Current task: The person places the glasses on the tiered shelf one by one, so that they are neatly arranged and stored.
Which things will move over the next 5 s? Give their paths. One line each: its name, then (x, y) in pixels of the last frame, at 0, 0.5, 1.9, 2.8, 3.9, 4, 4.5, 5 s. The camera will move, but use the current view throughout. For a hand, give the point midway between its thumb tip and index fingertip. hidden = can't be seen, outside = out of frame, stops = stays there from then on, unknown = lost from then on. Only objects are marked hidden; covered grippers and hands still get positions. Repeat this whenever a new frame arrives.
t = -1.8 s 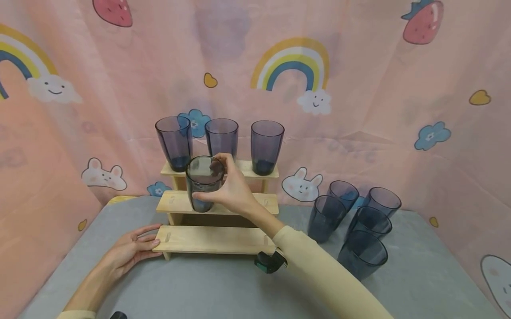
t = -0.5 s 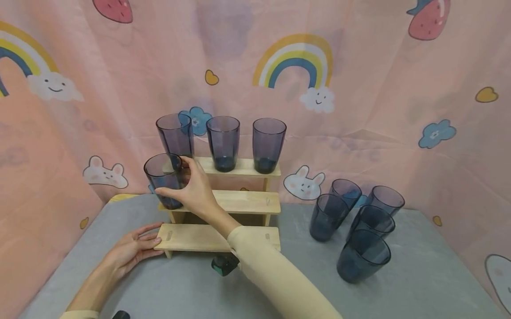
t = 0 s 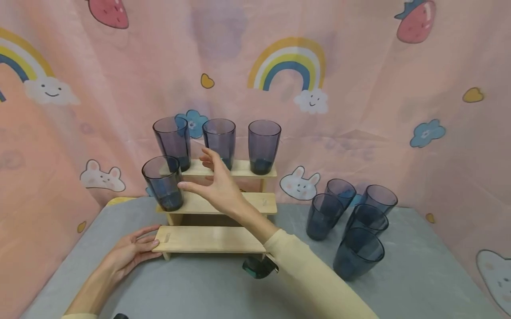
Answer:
translucent purple-blue glass: (376, 203) (376, 203) (376, 203) (384, 192) (350, 165) (342, 164) (302, 163) (258, 174)
right hand: (200, 165) (269, 158) (395, 187) (390, 184) (359, 159) (351, 158) (311, 158) (266, 168)

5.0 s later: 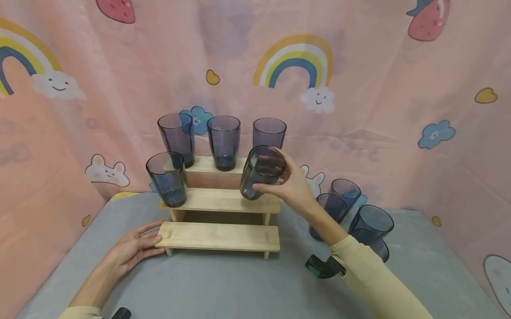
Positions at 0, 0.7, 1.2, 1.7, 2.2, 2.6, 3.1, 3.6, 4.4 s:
translucent purple-blue glass: (262, 172) (234, 178) (226, 180) stops
right hand: (270, 166) (239, 172) (236, 173) (233, 173) (246, 175) (293, 205) (357, 209) (390, 210) (380, 219)

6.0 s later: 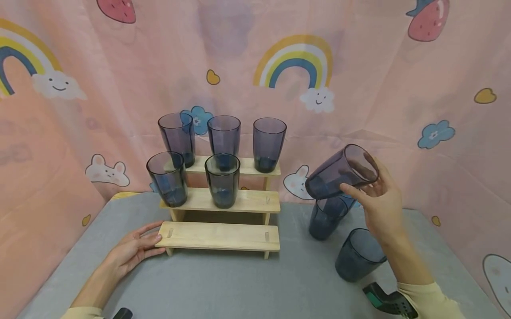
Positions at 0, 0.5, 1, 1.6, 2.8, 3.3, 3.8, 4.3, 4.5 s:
translucent purple-blue glass: (342, 173) (294, 179) (274, 182) (270, 181) stops
right hand: (360, 169) (308, 174) (284, 176) (280, 172) (347, 190) (382, 229) (372, 246) (370, 248) (366, 243)

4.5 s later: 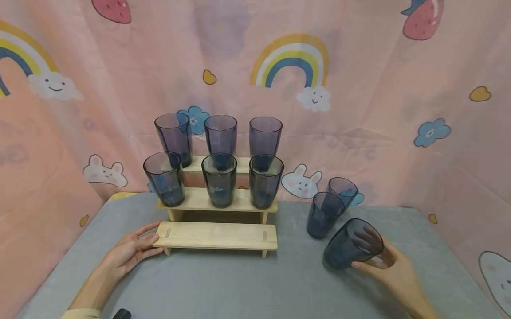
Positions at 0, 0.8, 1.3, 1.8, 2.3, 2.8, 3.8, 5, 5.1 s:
translucent purple-blue glass: (353, 245) (292, 221) (243, 213) (196, 221) (173, 221) (167, 219) (159, 221) stops
right hand: (363, 241) (305, 221) (254, 215) (207, 222) (185, 220) (180, 216) (178, 216) (322, 197) (331, 199)

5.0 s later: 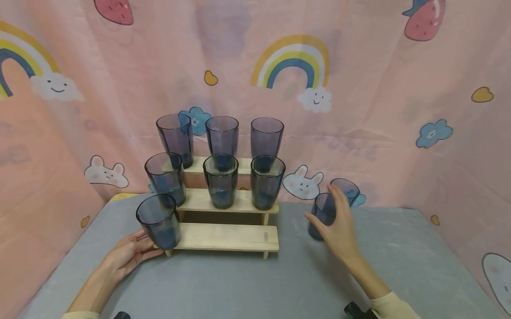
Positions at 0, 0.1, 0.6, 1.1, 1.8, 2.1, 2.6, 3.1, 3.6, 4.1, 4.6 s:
translucent purple-blue glass: (324, 216) (324, 216) (326, 216) (326, 216) (316, 209) (305, 209) (268, 215) (237, 218) (223, 218) (216, 222) (216, 222)
right hand: (323, 198) (333, 200) (339, 211) (336, 211) (330, 210) (318, 211) (280, 217) (247, 218) (235, 216) (229, 216) (235, 215)

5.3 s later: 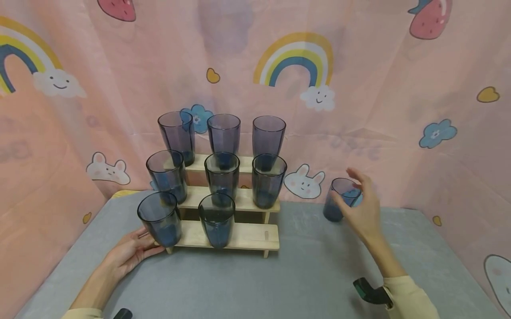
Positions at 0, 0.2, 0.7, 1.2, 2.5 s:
translucent purple-blue glass: (341, 199) (341, 199) (341, 199) (337, 205) (284, 221)
right hand: (345, 180) (357, 184) (349, 196) (344, 202) (293, 218)

